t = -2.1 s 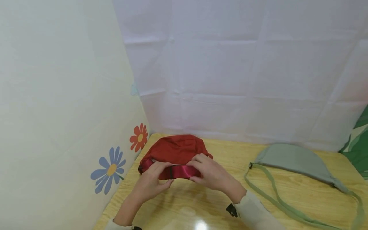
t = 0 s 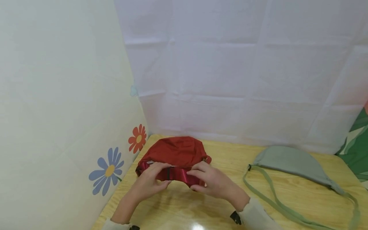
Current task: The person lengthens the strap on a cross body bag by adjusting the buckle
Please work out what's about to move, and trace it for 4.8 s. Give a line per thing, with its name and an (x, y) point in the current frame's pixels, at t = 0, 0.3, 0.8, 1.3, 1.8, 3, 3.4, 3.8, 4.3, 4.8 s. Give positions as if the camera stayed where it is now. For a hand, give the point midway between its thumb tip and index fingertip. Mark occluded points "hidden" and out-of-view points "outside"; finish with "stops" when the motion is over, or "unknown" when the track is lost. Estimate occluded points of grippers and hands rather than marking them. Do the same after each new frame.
left hand: (160, 172) (160, 171) (160, 170) (160, 165) (160, 164) (157, 168) (158, 166) (157, 165) stops
right hand: (177, 179) (177, 180) (175, 177) (177, 169) (178, 168) (182, 170) (179, 176) (176, 179) (173, 180) (175, 175)

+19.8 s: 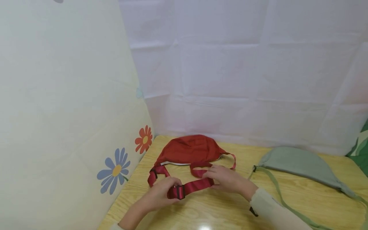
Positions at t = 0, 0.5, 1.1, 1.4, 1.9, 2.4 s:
left hand: (170, 192) (172, 196) (173, 198) (168, 188) (155, 160) (156, 156)
right hand: (194, 182) (197, 187) (198, 192) (195, 193) (181, 197) (173, 206)

